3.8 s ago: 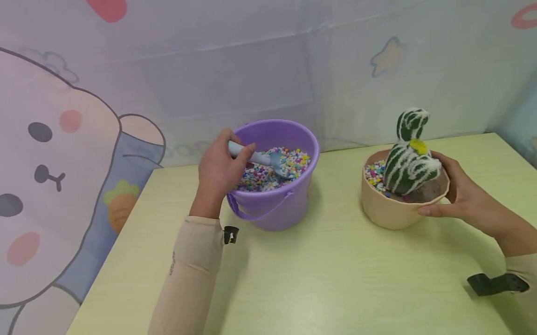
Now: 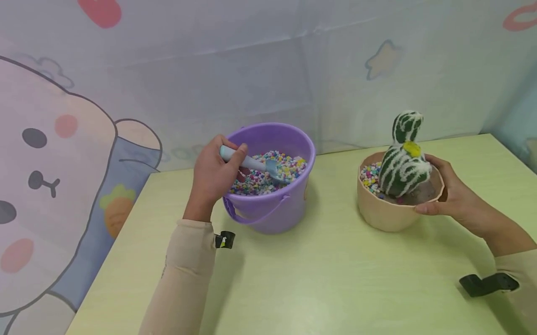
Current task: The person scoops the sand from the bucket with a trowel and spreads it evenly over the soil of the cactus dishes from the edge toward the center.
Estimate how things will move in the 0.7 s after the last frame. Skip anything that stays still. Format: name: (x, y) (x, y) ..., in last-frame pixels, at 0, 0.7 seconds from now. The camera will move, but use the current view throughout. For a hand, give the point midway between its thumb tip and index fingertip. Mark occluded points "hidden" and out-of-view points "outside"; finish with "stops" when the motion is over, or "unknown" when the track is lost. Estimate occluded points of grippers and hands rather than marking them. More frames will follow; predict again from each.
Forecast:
left hand: (243, 151) (246, 163)

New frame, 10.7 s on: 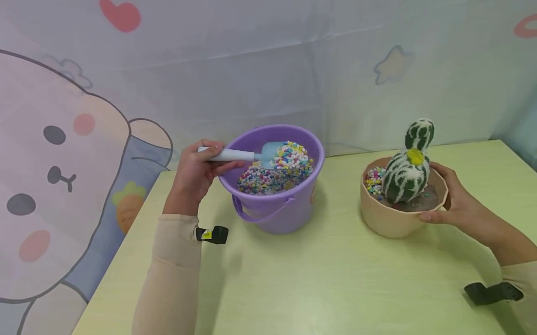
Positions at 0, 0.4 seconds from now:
light blue plastic trowel: (256, 156) (282, 147)
left hand: (223, 149) (245, 139)

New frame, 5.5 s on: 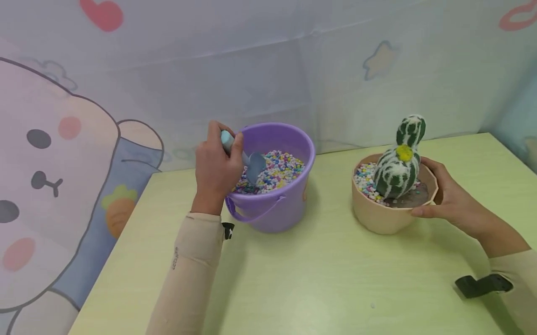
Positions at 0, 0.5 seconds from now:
left hand: (236, 138) (217, 139)

